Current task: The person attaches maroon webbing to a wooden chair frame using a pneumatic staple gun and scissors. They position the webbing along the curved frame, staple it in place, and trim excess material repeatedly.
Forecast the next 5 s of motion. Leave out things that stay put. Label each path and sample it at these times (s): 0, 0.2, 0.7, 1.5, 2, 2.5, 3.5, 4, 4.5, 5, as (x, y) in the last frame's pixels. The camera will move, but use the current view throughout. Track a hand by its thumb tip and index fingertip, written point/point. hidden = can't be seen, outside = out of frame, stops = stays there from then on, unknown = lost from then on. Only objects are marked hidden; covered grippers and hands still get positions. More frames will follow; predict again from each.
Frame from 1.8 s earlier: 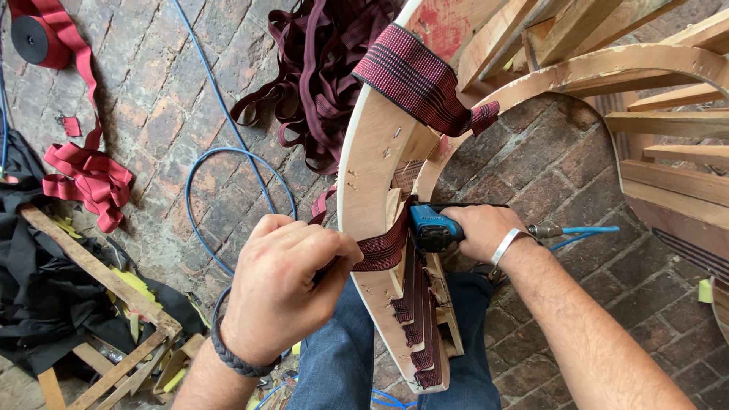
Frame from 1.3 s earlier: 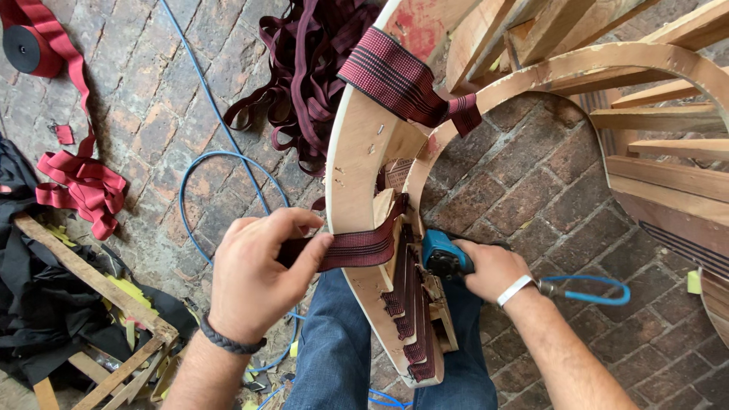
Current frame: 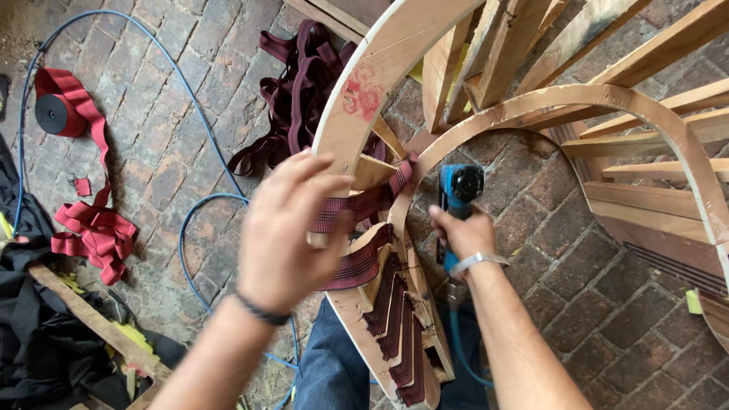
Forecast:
blue pneumatic staple gun: (459, 199) (450, 179) (422, 165) (465, 168) (459, 172) (450, 191) (437, 201) (435, 228) (424, 235) (420, 231)
maroon webbing strap: (362, 205) (382, 190) (380, 191) (363, 215) (364, 218) (346, 223) (347, 221) (346, 221) (345, 227) (347, 240)
left hand: (343, 213)/(346, 178) (353, 207)/(356, 148) (349, 204)/(357, 148) (292, 219)/(288, 199) (379, 238)/(397, 235) (395, 214)/(389, 201) (400, 214)/(399, 213) (389, 215)/(388, 207) (391, 223)/(390, 215) (392, 237)/(393, 229)
right hand: (432, 212)/(440, 218) (405, 183)/(417, 188) (401, 183)/(429, 182) (441, 177)/(453, 183) (428, 188)/(443, 191) (421, 209)/(437, 210) (413, 225)/(424, 214) (435, 251)/(441, 232) (438, 255)/(433, 224) (432, 251)/(426, 221)

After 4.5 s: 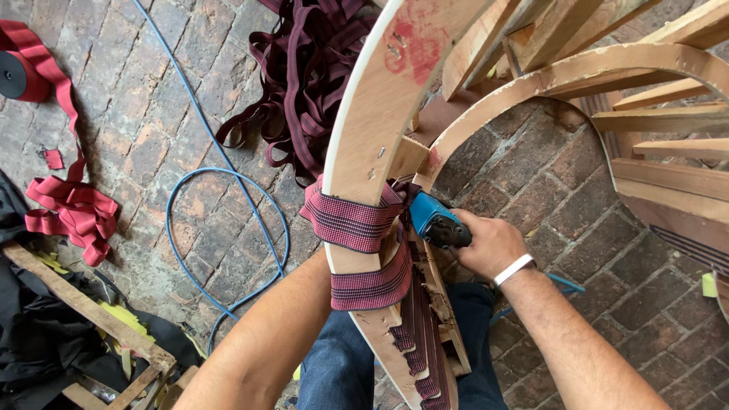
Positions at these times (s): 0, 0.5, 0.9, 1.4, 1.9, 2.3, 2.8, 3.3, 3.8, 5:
blue pneumatic staple gun: (442, 224) (438, 222) (440, 225) (435, 231) (442, 241) (440, 226) (436, 225) (463, 310) (398, 375) (381, 304)
maroon webbing strap: (371, 287) (371, 287) (371, 287) (371, 287) (371, 287) (371, 287) (371, 287) (371, 287) (390, 280) (320, 267)
maroon webbing strap: (355, 220) (357, 233) (360, 229) (359, 226) (362, 224) (362, 223) (357, 218) (329, 187) stops
left hand: (406, 213)/(403, 202) (406, 228)/(406, 217) (404, 230)/(405, 220) (404, 226)/(406, 216) (403, 225)/(405, 215) (403, 222)/(406, 213) (394, 221)/(395, 211) (352, 290)/(345, 290) (411, 208)/(410, 194) (310, 242)/(313, 238)
right hand: (457, 247)/(451, 212) (453, 245)/(446, 210) (456, 245)/(450, 222) (460, 251)/(443, 219) (467, 262)/(448, 228) (462, 246)/(447, 213) (450, 249)/(449, 225) (465, 337)/(470, 293) (416, 408)/(403, 342) (408, 320)/(375, 279)

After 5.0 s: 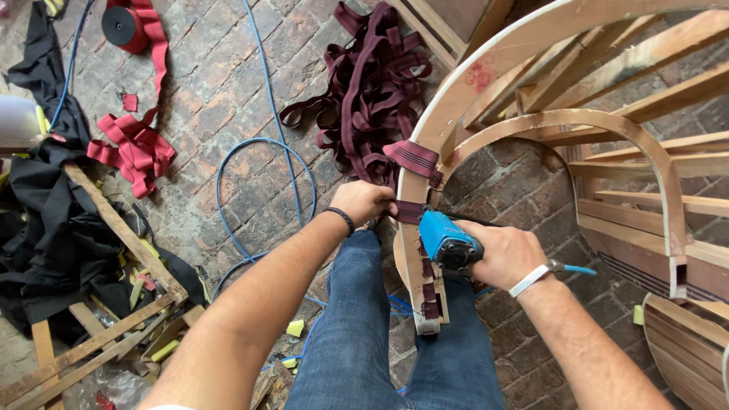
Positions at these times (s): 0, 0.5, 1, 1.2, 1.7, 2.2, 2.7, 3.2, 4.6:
blue pneumatic staple gun: (451, 243) (451, 254) (445, 279) (431, 269) (428, 267) (423, 252) (419, 255) (439, 263) (462, 243)
maroon webbing strap: (415, 158) (415, 158) (415, 158) (415, 158) (409, 153) (408, 155) (439, 188) (419, 193) (414, 189)
left hand: (390, 201)/(391, 200) (392, 203)/(392, 200) (414, 189)/(418, 179) (457, 189)/(459, 185) (446, 178)/(449, 167) (457, 186)/(453, 180) (422, 190)/(406, 192) (404, 189)/(385, 177) (407, 181)/(387, 174)
right hand: (468, 257)/(452, 223) (472, 269)/(454, 241) (462, 302)/(453, 264) (451, 294)/(445, 261) (449, 289)/(448, 261) (446, 280)/(444, 243) (436, 280)/(437, 252) (457, 286)/(449, 253) (478, 262)/(465, 227)

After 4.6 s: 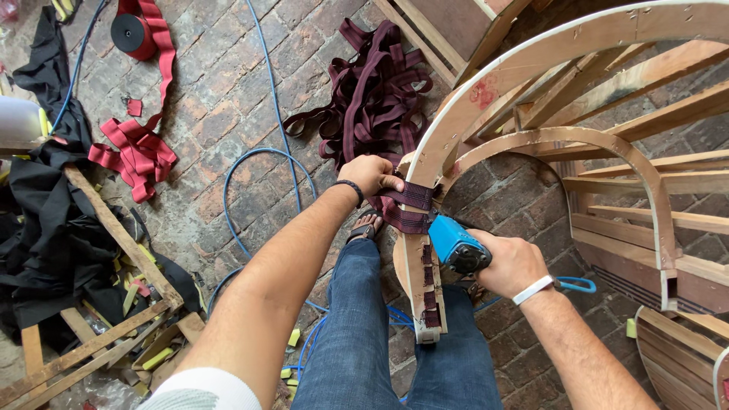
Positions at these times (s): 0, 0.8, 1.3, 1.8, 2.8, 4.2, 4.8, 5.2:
blue pneumatic staple gun: (459, 247) (509, 278) outside outside outside stops
large brass-handled scissors: hidden hidden hidden outside outside (435, 304) (431, 296) (431, 290)
maroon webbing strap: (408, 220) (408, 220) (408, 220) hidden hidden (490, 281) (483, 275) (483, 277)
maroon webbing strap: (412, 196) (467, 200) (497, 243) hidden hidden (481, 243) stops
left hand: (405, 188)/(385, 182) (442, 196)/(424, 190) (446, 241)/(465, 207) (483, 384)/(494, 374) outside (463, 266)/(457, 267) (456, 267)/(449, 269) (458, 269)/(451, 271)
right hand: (475, 265)/(462, 231) (496, 295)/(505, 257) outside outside outside (481, 374)/(476, 386) (480, 351)/(477, 364) (470, 346)/(471, 354)

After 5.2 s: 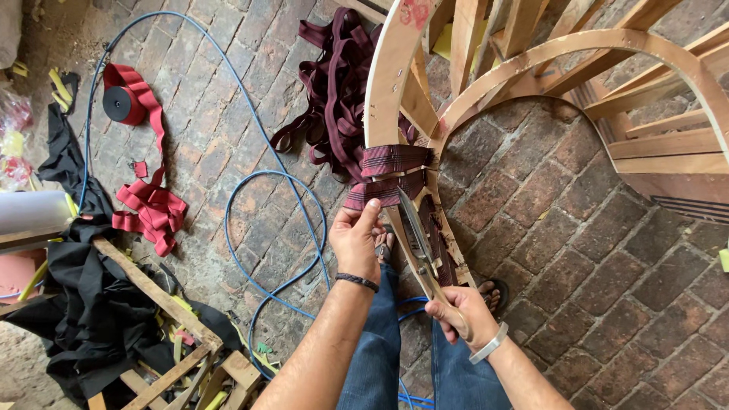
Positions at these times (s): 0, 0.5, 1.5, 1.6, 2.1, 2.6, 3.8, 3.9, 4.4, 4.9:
large brass-handled scissors: (426, 262) (423, 254) (417, 242) (413, 236) (424, 256) (577, 318) outside outside outside outside
maroon webbing strap: (382, 191) (357, 205) (361, 196) (358, 199) (351, 213) (403, 245) outside outside outside outside
maroon webbing strap: (394, 159) (394, 159) (376, 164) (372, 163) (356, 185) (394, 211) outside outside outside outside
left hand: (375, 201)/(370, 207) (358, 207)/(354, 198) (356, 167)/(362, 157) (355, 166)/(361, 155) (347, 190)/(356, 179) (384, 223)/(402, 219) outside outside outside outside
right hand: (428, 302)/(438, 315) (428, 295)/(437, 312) (409, 282)/(417, 297) (412, 278)/(417, 295) (419, 301)/(428, 321) (554, 407)/outside outside outside outside outside

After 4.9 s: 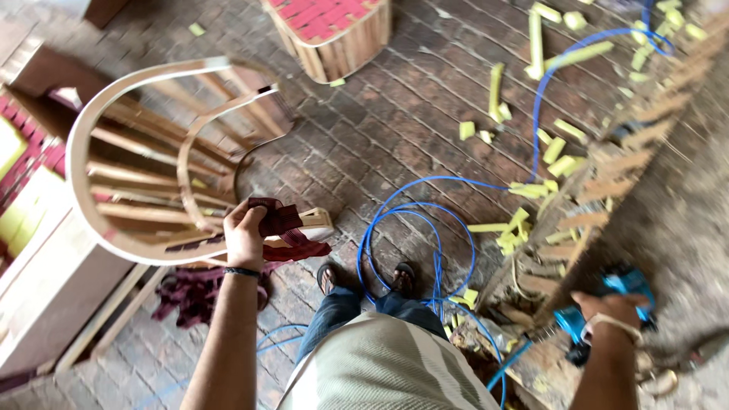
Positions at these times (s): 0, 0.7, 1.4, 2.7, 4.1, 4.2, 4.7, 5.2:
blue pneumatic staple gun: (607, 307) (365, 241) (224, 247) (336, 161) (68, 336) (44, 332) (10, 314) outside
large brass-handled scissors: (683, 362) hidden hidden (611, 306) (62, 295) (63, 285) (61, 271) (14, 286)
maroon webbing strap: (285, 245) (147, 347) (155, 274) (303, 231) (195, 353) (177, 351) (139, 336) (121, 309)
maroon webbing strap: (277, 216) (115, 322) (153, 266) (305, 225) (193, 350) (175, 349) (138, 334) (119, 304)
left hand: (260, 208)/(270, 203) (39, 330)/(53, 320) (231, 233)/(240, 231) (325, 190)/(322, 203) (171, 329)/(187, 343) (158, 329)/(173, 337) (131, 315)/(143, 321) (118, 312)/(128, 316)
right hand: (579, 294)/(661, 310) (407, 249)/(421, 226) (329, 256)/(352, 233) (594, 301)/(599, 315) (121, 291)/(128, 299) (116, 286)/(117, 293) (105, 274)/(106, 268) (97, 295)/(115, 288)

